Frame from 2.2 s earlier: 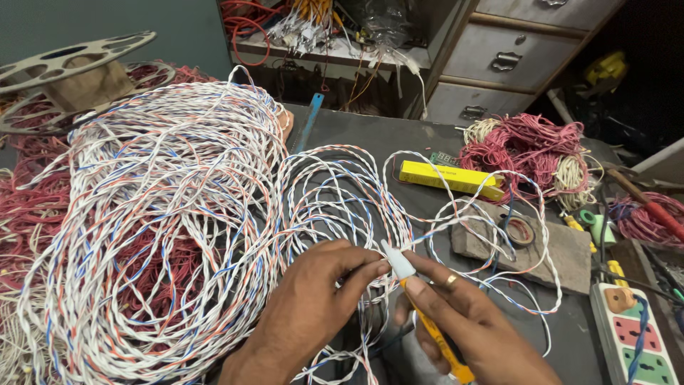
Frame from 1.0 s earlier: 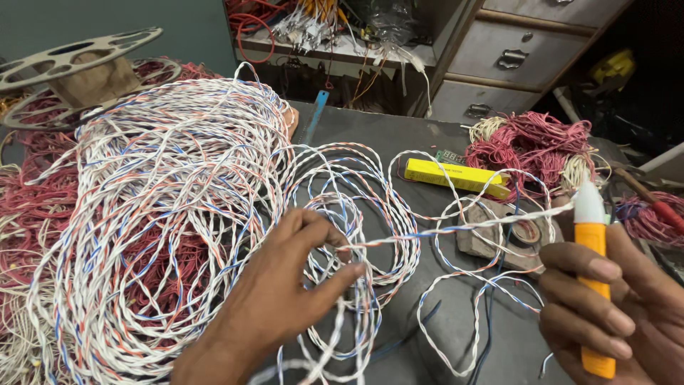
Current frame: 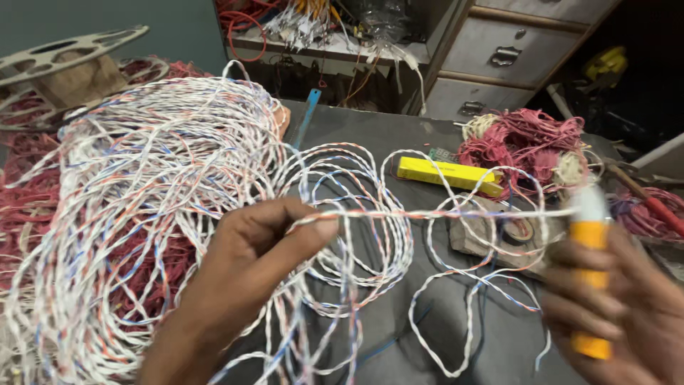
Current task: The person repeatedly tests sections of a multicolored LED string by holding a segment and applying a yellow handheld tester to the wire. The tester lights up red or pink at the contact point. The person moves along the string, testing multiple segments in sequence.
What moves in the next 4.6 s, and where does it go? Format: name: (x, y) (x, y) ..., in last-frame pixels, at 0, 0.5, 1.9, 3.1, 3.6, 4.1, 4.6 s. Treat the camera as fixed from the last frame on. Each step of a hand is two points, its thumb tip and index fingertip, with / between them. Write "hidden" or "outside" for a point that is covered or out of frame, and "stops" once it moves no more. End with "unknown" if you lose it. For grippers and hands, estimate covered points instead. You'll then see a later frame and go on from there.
yellow pen-style voltage tester: (590, 267) (475, 306) (478, 296) (462, 256) (494, 275) (535, 269) (587, 272)
white, blue and orange twisted wire string: (342, 216) (369, 245) (385, 253) (381, 246) (392, 267) (387, 231) (379, 248)
left hand: (328, 225)/(335, 239) (354, 246)/(359, 256) (395, 282)/(389, 257) (416, 285)/(411, 279) (399, 290)/(399, 267) (385, 243)/(374, 229) (356, 261)/(365, 223)
right hand: (615, 221)/(587, 247) (465, 273)/(452, 295) (495, 263)/(458, 241) (451, 262)/(455, 226) (504, 241)/(460, 245) (562, 233)/(507, 221) (622, 226)/(556, 211)

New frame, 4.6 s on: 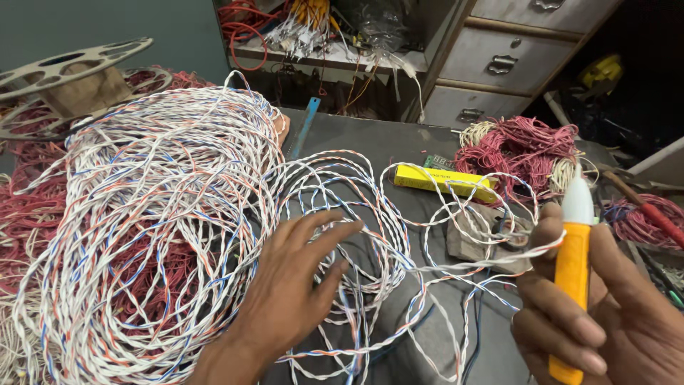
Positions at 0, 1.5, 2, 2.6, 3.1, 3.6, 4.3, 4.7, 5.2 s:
yellow pen-style voltage tester: (572, 273) (593, 272) (516, 275) (467, 308) (438, 324) (395, 317) (361, 302) (349, 306) (387, 298)
white, blue and orange twisted wire string: (369, 251) (355, 290) (311, 264) (292, 235) (283, 241) (289, 243) (314, 265) (298, 274) (337, 296)
left hand: (348, 265)/(356, 227) (348, 316)/(328, 312) (278, 258)/(267, 261) (253, 227)/(247, 242) (252, 231)/(240, 251) (266, 238)/(265, 257) (304, 259)/(294, 279) (290, 275)/(288, 224) (326, 299)/(330, 239)
right hand: (604, 227)/(541, 213) (611, 237)/(564, 223) (515, 243)/(500, 257) (450, 307)/(455, 288) (428, 332)/(431, 323) (377, 319)/(390, 298) (355, 313)/(364, 287) (346, 326)/(356, 291) (366, 304)/(373, 277)

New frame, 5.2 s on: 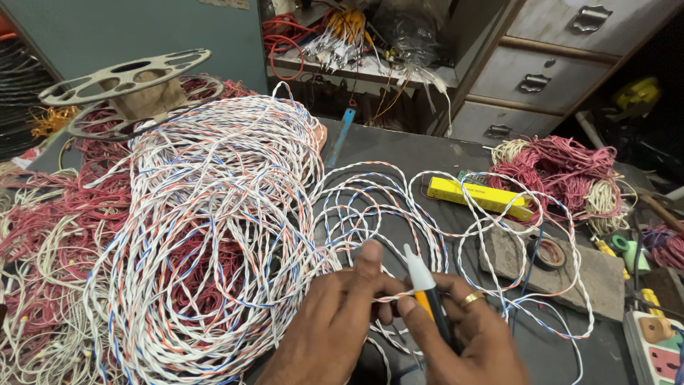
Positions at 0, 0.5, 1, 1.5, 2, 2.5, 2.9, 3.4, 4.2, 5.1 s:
yellow pen-style voltage tester: (430, 303) (560, 318) (603, 297) (529, 180) (491, 127) (670, 41) (604, 216) (547, 249) (444, 300) (583, 274)
white, blue and orange twisted wire string: (385, 297) (389, 276) (352, 257) (336, 180) (368, 211) (329, 171) (357, 232) (399, 278) (382, 278) (367, 289)
left hand: (379, 298)/(386, 241) (395, 282)/(372, 259) (327, 261)/(321, 240) (284, 138)/(232, 158) (361, 220)/(366, 264) outside (49, 185)/(14, 170) (412, 297)/(399, 300) (390, 287)/(390, 272) (359, 298)/(351, 298)
right hand: (410, 307)/(415, 282) (504, 313)/(512, 304) (554, 294)/(563, 288) (489, 174)/(485, 171) (455, 126)/(454, 131) (625, 39)/(630, 39) (573, 214)/(566, 216) (515, 244)/(514, 241) (425, 306)/(429, 276) (579, 242)/(570, 243)

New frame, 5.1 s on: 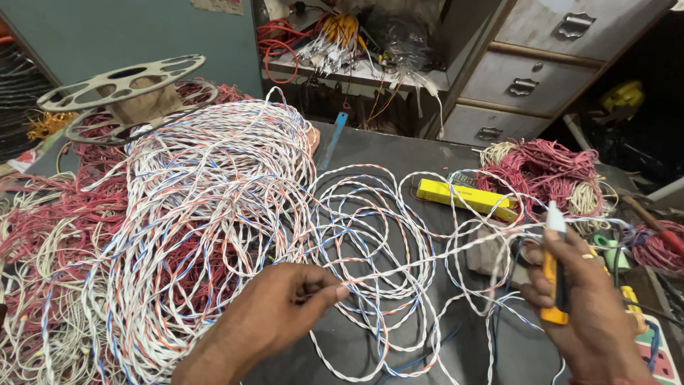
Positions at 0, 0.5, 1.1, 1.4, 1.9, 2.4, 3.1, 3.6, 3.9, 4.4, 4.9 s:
yellow pen-style voltage tester: (555, 265) (429, 281) (398, 311) (490, 278) (614, 260) (515, 277) (457, 266) (404, 289) (410, 300) (519, 262) (594, 265)
white, blue and orange twisted wire string: (353, 281) (356, 263) (349, 275) (351, 259) (340, 235) (349, 246) (362, 260) (357, 265) (361, 269) (341, 260) (331, 248)
left hand: (343, 289)/(337, 290) (343, 279)/(340, 274) (355, 283)/(350, 278) (345, 269)/(335, 261) (122, 225)/(110, 242) (437, 290)/(405, 247) (356, 265)/(350, 262) (364, 273)/(354, 272) (367, 276)/(365, 265) (301, 281)/(297, 266) (131, 264)/(122, 248)
right hand: (550, 236)/(543, 237) (410, 278)/(418, 276) (387, 287)/(384, 264) (491, 253)/(481, 251) (620, 229)/(604, 247) (522, 242)/(516, 272) (439, 264)/(442, 259) (388, 295)/(390, 276) (399, 272)/(392, 278) (517, 229)/(509, 248) (598, 230)/(592, 239)

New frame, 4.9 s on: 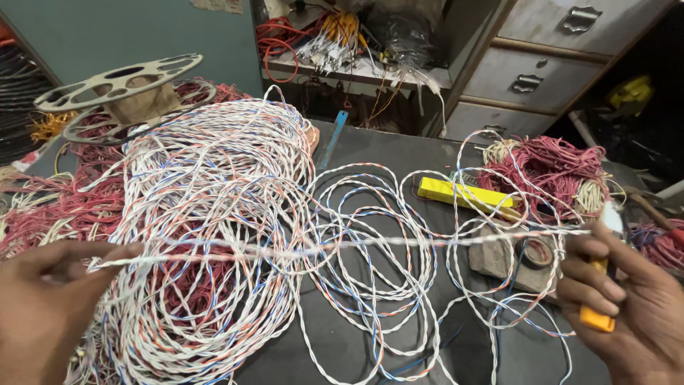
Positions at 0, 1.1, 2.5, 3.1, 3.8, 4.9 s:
yellow pen-style voltage tester: (604, 267) (519, 271) (513, 291) (387, 341) (511, 300) (453, 325)
white, blue and orange twisted wire string: (331, 248) (363, 273) (362, 298) (346, 299) (363, 287) (372, 276)
left hand: (131, 262)/(123, 246) (360, 321)/(351, 269) (347, 284)/(336, 288) (341, 280)/(335, 285) (363, 310)/(347, 317) (358, 280)/(344, 280)
right hand: (608, 231)/(602, 240) (508, 257)/(503, 265) (488, 292)/(496, 259) (380, 345)/(380, 314) (480, 268)/(478, 274) (436, 310)/(435, 285)

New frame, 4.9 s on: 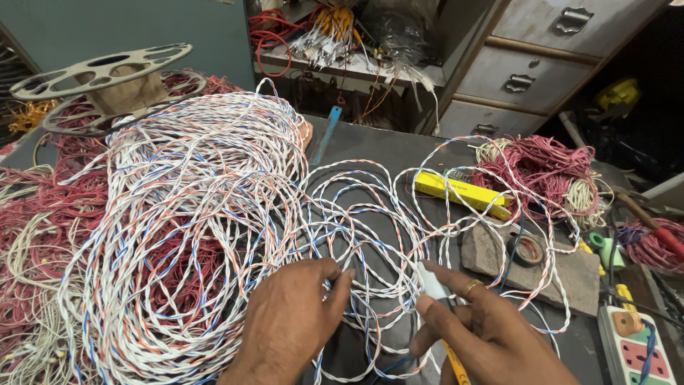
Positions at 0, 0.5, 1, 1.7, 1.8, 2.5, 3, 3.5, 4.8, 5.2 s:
yellow pen-style voltage tester: (444, 321) (443, 319) (452, 317) (444, 317) (441, 317) (426, 324) (491, 299) (556, 298) (497, 295) (479, 298)
white, blue and orange twisted wire string: (363, 273) (369, 270) (373, 270) (381, 280) (380, 282) (374, 281) (330, 250) (328, 251) (389, 271) (388, 272)
left hand: (349, 276)/(335, 276) (367, 284)/(349, 279) (371, 285)/(353, 283) (384, 296)/(366, 295) (386, 296)/(368, 294) (381, 301)/(371, 295) (197, 228)/(190, 221) (70, 226)/(46, 169) (383, 284)/(376, 277) (383, 285)/(378, 279)
right hand: (427, 306)/(426, 281) (423, 307)/(427, 270) (427, 303)/(437, 273) (422, 311)/(427, 266) (415, 311)/(419, 262) (398, 325)/(398, 277) (467, 286)/(477, 269) (532, 263)/(542, 258) (465, 262)/(481, 263) (446, 274)/(465, 262)

